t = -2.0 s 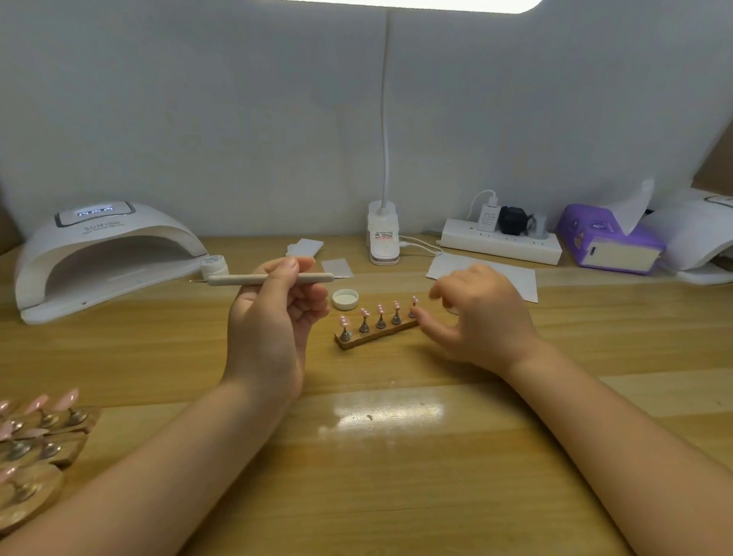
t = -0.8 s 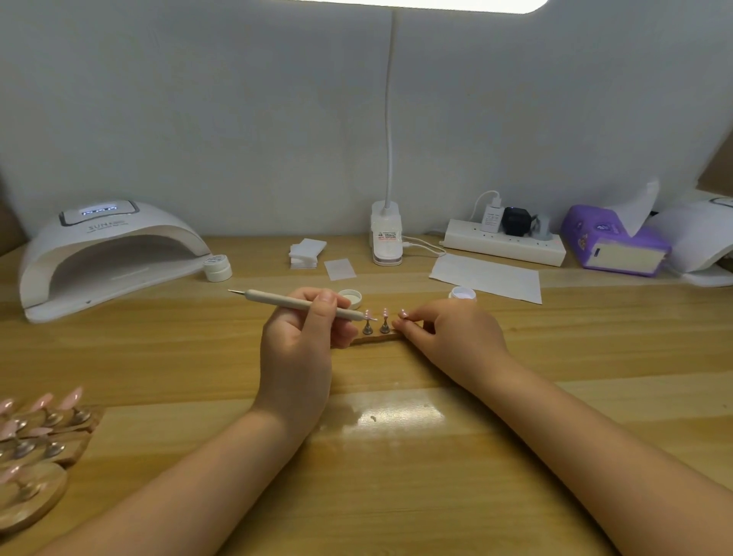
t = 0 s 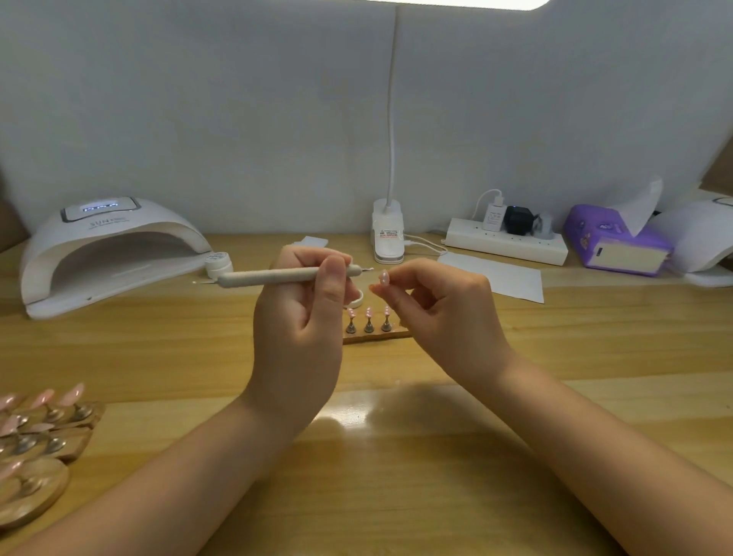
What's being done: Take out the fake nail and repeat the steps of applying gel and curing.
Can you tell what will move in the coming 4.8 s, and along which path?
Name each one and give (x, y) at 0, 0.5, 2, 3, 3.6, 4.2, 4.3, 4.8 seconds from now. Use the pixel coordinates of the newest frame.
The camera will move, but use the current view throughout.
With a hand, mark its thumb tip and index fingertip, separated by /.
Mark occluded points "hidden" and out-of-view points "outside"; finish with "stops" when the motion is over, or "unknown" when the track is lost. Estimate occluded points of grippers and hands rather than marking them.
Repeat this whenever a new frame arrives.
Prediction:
white dotting tool: (286, 275) (280, 261) (286, 263) (283, 274) (288, 283) (289, 283) (281, 279) (282, 274)
left hand: (335, 256)/(350, 262) (335, 240)/(348, 253) (342, 247)/(352, 259) (340, 260)/(347, 263) (343, 266)/(350, 262) (343, 268)/(350, 263) (340, 261)/(346, 257) (343, 255)/(359, 257)

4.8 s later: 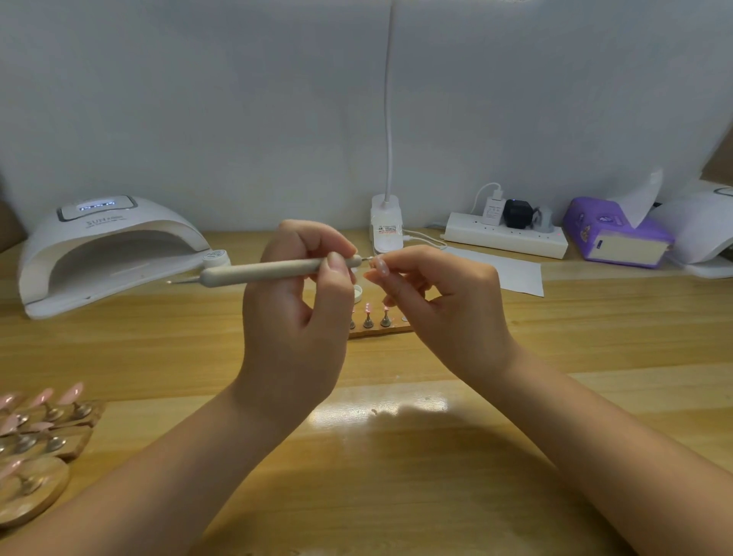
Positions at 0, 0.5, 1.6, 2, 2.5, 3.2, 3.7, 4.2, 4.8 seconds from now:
white dotting tool: (277, 269) (283, 272) (289, 300) (291, 310) (293, 311) (294, 307) (305, 279) (293, 268) (289, 273)
pink fake nail on metal stand: (381, 269) (380, 271) (409, 265) (414, 290) (408, 310) stops
small white gel jar: hidden hidden hidden hidden (459, 283) (457, 294) (400, 282) (392, 284) (384, 284)
left hand: (338, 249)/(355, 251) (345, 253)/(362, 253) (332, 278)/(342, 273) (334, 289)/(340, 283) (334, 291)/(343, 285) (338, 292)/(347, 283) (349, 265)/(358, 272) (325, 252)/(343, 276) (312, 252)/(336, 277)
right hand: (377, 270)/(375, 261) (377, 270)/(375, 259) (399, 273)/(401, 265) (403, 288)/(409, 290) (392, 311)/(403, 308) (445, 305)/(463, 298) (392, 301)/(417, 277) (386, 305)/(411, 282) (377, 303)/(405, 285)

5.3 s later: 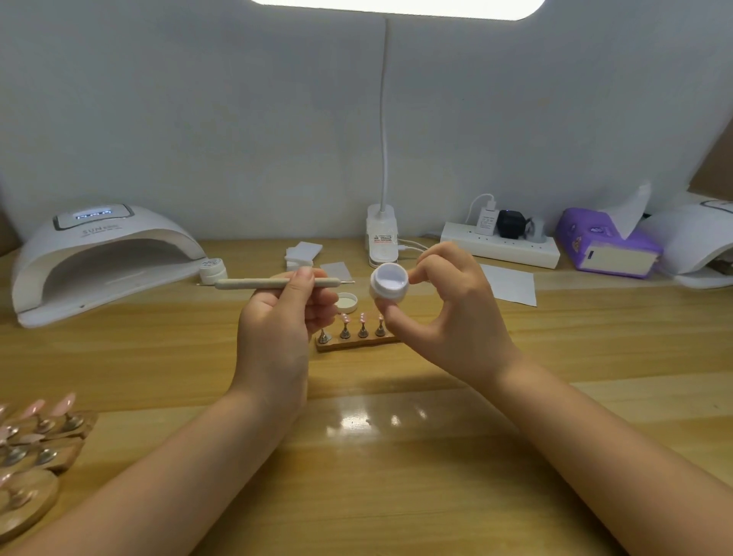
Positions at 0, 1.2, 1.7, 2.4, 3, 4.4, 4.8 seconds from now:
white dotting tool: (277, 283) (267, 300) (266, 298) (269, 299) (294, 285) (294, 278) (294, 279)
pink fake nail on metal stand: (401, 321) (401, 321) (402, 329) (401, 322) (388, 285) (380, 281) (380, 280)
small white gel jar: (388, 282) (429, 301) stops
left hand: (303, 268)/(327, 275) (298, 284)/(311, 281) (296, 282)/(310, 280) (300, 284)/(314, 283) (340, 265)/(360, 260) (341, 264)/(363, 272) (340, 264)/(361, 271)
right hand: (380, 302)/(408, 287) (418, 318)/(434, 312) (405, 338)/(402, 323) (399, 326)/(393, 321) (384, 291)/(381, 288) (376, 280)/(376, 280) (376, 278)/(378, 279)

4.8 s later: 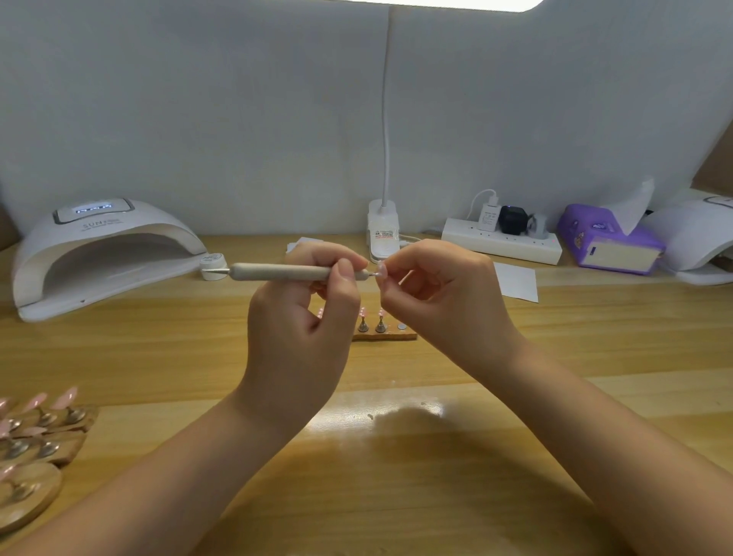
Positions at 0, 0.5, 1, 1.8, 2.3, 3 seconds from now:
white dotting tool: (297, 273) (297, 273) (299, 272) (272, 277) (270, 276) (431, 258)
wooden holder with fake nails: (366, 336) (366, 336) (366, 336) (366, 336) (366, 338) (730, 292)
pink fake nail on metal stand: (383, 274) (382, 274) (382, 274) (403, 317) (408, 331) hidden
left hand: (342, 258)/(364, 266) (344, 258)/(365, 265) (345, 258)/(366, 267) (311, 264)/(331, 266) (309, 263)/(330, 263) (467, 255)/(481, 262)
right hand: (378, 272)/(380, 273) (379, 276)/(379, 276) (379, 275)/(379, 275) (397, 315)/(400, 318) (391, 345)/(401, 334) (725, 308)/outside

